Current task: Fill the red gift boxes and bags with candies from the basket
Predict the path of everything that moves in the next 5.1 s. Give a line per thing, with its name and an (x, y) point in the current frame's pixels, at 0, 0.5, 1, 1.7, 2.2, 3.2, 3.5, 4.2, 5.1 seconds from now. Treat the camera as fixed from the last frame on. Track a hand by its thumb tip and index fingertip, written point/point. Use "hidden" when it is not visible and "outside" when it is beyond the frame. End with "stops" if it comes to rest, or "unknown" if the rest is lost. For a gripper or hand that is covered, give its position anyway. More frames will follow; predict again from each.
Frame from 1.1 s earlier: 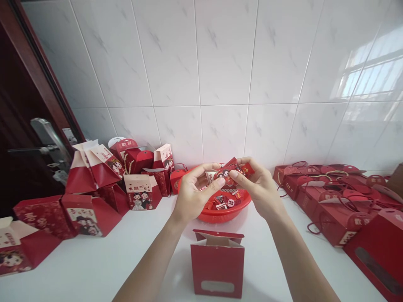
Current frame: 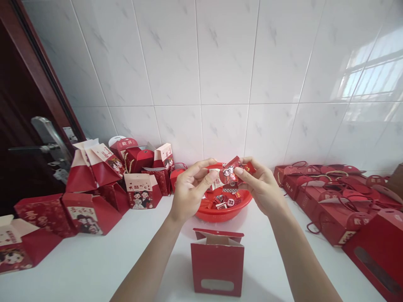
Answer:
left hand: (219, 171)/(218, 162) (219, 172)/(220, 167) (220, 172)/(218, 166) (217, 172)/(219, 165) (218, 172)/(220, 172) (219, 173)/(219, 172) (218, 173)/(217, 172) (218, 169)/(216, 178) (226, 180)/(222, 175)

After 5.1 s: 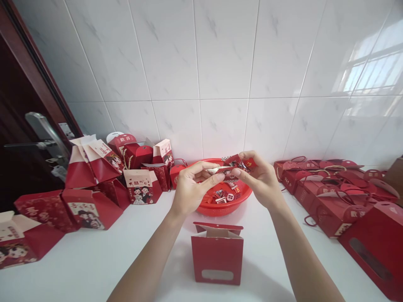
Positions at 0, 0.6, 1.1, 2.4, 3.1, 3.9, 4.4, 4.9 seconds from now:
bunch of red wrapped candies: (237, 169) (238, 174) (237, 175) (234, 186) (235, 188) stops
red and cream candy packet: (222, 169) (226, 168) (223, 170) (215, 168) (214, 173) stops
left hand: (226, 175)/(222, 170) (224, 172)/(220, 178) (223, 169)/(221, 178) (217, 163)/(210, 164) (221, 171)/(218, 167) (219, 173)/(216, 164) (219, 173)/(215, 169) (219, 173)/(215, 170)
right hand: (234, 168)/(237, 162) (235, 168)/(236, 164) (234, 168)/(236, 165) (232, 183)/(225, 172) (232, 186)/(223, 175) (234, 182)/(226, 172) (234, 184)/(228, 177) (233, 183)/(227, 176)

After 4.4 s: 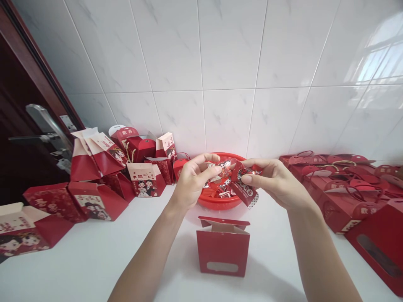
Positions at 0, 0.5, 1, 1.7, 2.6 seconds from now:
bunch of red wrapped candies: (244, 185) (244, 185) (245, 183) (251, 177) (253, 176)
red and cream candy packet: (221, 169) (221, 169) (223, 168) (230, 161) (231, 158)
right hand: (242, 178)/(234, 172) (240, 177)/(234, 171) (242, 176)/(233, 165) (249, 171)/(242, 162) (249, 169)/(243, 163)

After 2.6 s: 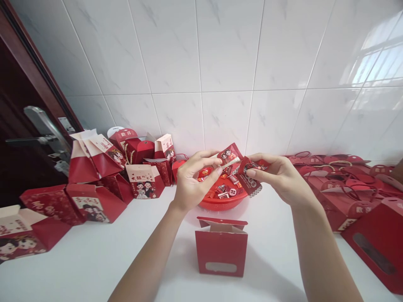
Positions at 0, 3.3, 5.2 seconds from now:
bunch of red wrapped candies: (250, 176) (261, 163) (258, 161)
left hand: (221, 169)/(224, 165) (231, 165)/(230, 162) unknown
right hand: (246, 170)/(240, 163) (258, 156)/(254, 151) (255, 157)/(252, 150)

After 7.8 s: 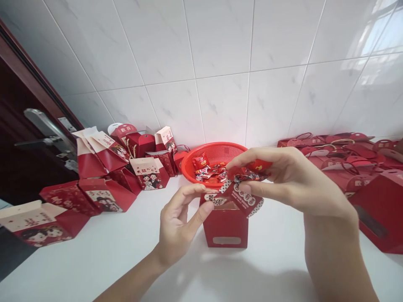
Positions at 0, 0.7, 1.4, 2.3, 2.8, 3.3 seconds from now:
bunch of red wrapped candies: (246, 190) (252, 180) (245, 175) (232, 188) hidden hidden
left hand: (212, 202)/(208, 192) (208, 202)/(214, 199) (214, 193)/(223, 193) (223, 201)/(226, 187) (223, 200)/(227, 186) (224, 202)/(227, 181)
right hand: (238, 187)/(228, 173) (246, 179)/(231, 176) (240, 174)/(226, 166) (220, 193)/(224, 189) (222, 180)/(221, 183) (234, 163)/(232, 163)

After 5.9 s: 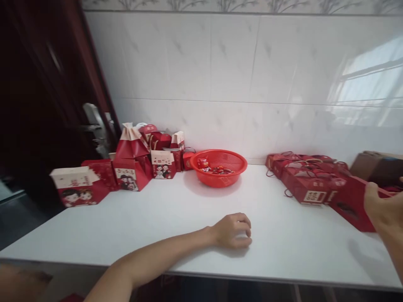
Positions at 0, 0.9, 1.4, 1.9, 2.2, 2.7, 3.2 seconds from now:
red and cream gift box with cartoon couple faces: (77, 188) hidden hidden (176, 173) (216, 196) (211, 200) (212, 201)
right hand: (363, 177)/(387, 170) (214, 240)/(204, 239) (208, 241)/(204, 238) (222, 207)/(223, 192) (224, 200)/(226, 185) (221, 202)/(223, 190) (224, 198)/(223, 186)

